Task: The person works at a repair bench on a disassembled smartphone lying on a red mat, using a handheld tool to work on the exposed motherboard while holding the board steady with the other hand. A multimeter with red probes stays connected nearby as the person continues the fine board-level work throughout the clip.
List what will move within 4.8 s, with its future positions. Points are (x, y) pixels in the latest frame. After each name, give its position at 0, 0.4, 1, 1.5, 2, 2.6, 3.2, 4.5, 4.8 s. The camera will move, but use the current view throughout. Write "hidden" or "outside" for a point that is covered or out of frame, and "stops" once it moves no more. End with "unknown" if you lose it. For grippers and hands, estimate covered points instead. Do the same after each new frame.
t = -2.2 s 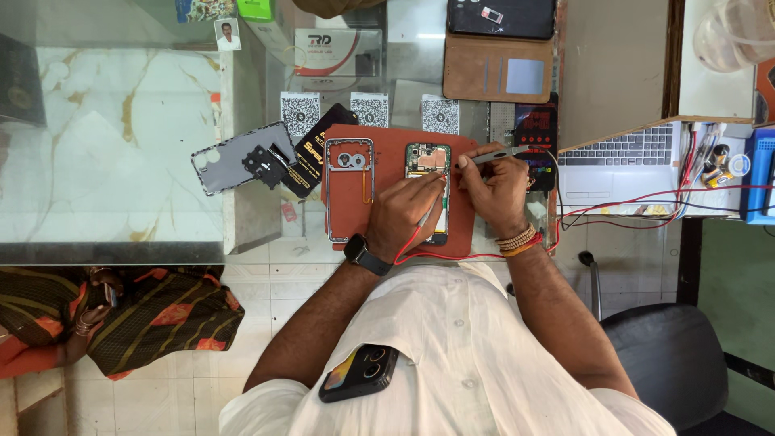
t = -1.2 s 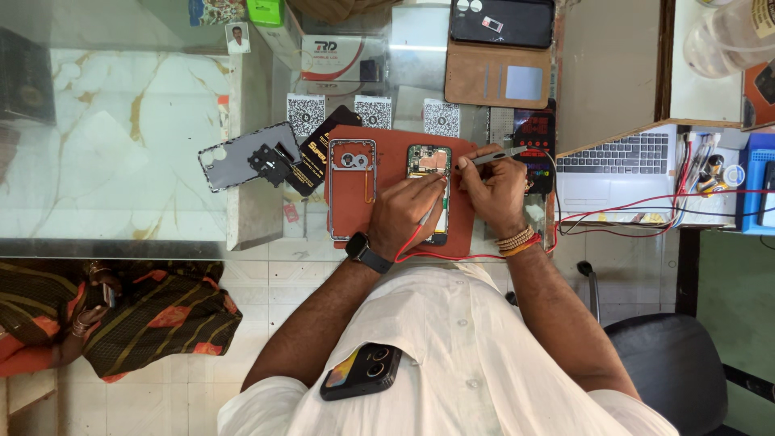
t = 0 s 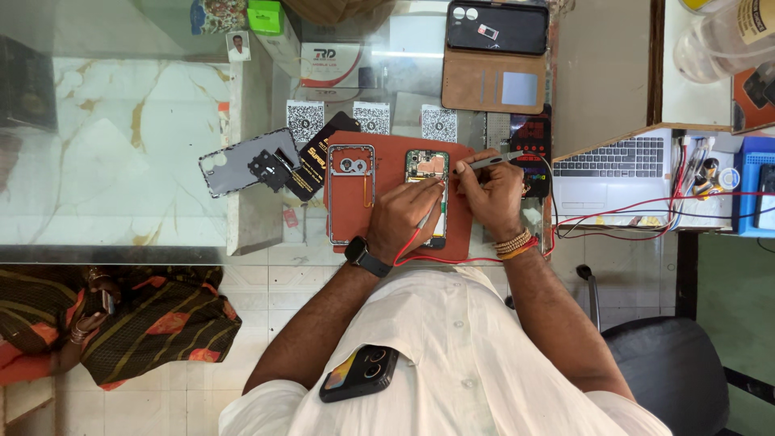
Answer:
grey multimeter probe with black lead: (488, 161) (487, 161) (487, 163) (487, 162) (491, 160) (490, 161) (489, 164) (476, 172) (476, 173)

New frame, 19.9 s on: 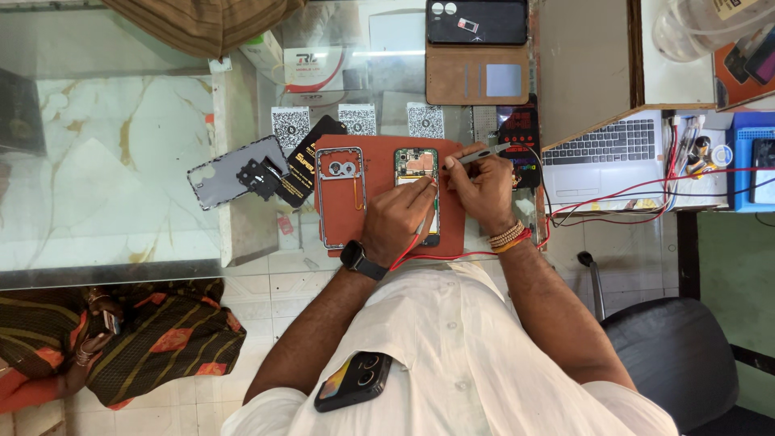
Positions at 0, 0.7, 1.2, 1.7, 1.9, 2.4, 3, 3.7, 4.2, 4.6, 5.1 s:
grey multimeter probe with black lead: (476, 155) (474, 156) (460, 163) (461, 161) (464, 162) (477, 154) (478, 153) stops

